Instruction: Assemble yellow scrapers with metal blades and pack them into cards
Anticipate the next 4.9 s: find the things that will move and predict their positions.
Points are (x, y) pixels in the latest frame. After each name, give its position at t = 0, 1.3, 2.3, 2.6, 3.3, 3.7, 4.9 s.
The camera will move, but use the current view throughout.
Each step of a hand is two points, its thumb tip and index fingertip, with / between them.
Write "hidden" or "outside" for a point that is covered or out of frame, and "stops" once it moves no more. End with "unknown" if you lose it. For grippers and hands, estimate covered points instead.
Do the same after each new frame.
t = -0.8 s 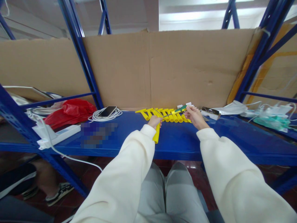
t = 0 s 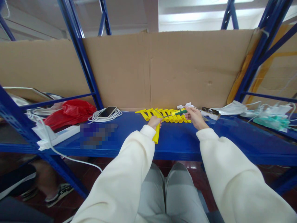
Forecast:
yellow plastic scraper: (157, 131) (157, 131) (158, 131) (158, 131) (157, 130) (158, 130) (158, 121)
green and yellow screwdriver: (177, 113) (177, 112) (177, 112) (177, 112) (178, 113) (175, 117) (171, 124)
left hand: (162, 120)/(162, 119) (163, 119)/(162, 119) (162, 120)/(162, 119) (163, 120)/(163, 119) (162, 120)/(161, 119) (162, 119)/(162, 118) (163, 116)/(164, 107)
right hand: (184, 105)/(184, 109) (182, 107)/(184, 110) (182, 106)/(185, 109) (182, 107)/(184, 109) (183, 105)/(187, 110) (177, 111)/(182, 113) unknown

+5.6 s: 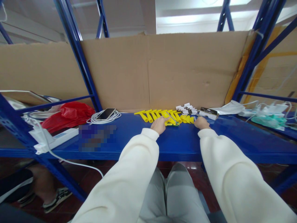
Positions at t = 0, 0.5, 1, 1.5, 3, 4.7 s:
right hand: (194, 122)/(194, 120) (172, 116)/(174, 118) (171, 118)/(173, 120) (171, 118)/(173, 121) (171, 118)/(173, 115) (197, 120)/(197, 116)

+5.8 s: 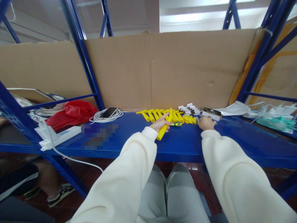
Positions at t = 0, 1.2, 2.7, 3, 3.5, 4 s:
right hand: (199, 121)/(197, 120) (199, 120)/(197, 120) (175, 113)/(177, 115) (174, 113)/(177, 114) (176, 112)/(177, 111) (177, 126)/(177, 123)

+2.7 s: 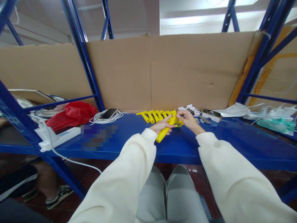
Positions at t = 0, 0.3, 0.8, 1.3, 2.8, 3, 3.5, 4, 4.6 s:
green and yellow screwdriver: (176, 126) (176, 126) (176, 126) (173, 126) (183, 112) stops
left hand: (174, 127)/(173, 114) (175, 128)/(173, 114) (174, 125)/(171, 112) (169, 122)/(164, 111) (169, 124)/(164, 114) stops
right hand: (175, 114)/(177, 116) (174, 115)/(176, 115) (175, 114)/(177, 112) (177, 127)/(176, 124) (192, 104)/(193, 110) (191, 104)/(193, 110) (190, 104)/(193, 110) (188, 104)/(192, 111) (191, 103)/(190, 110)

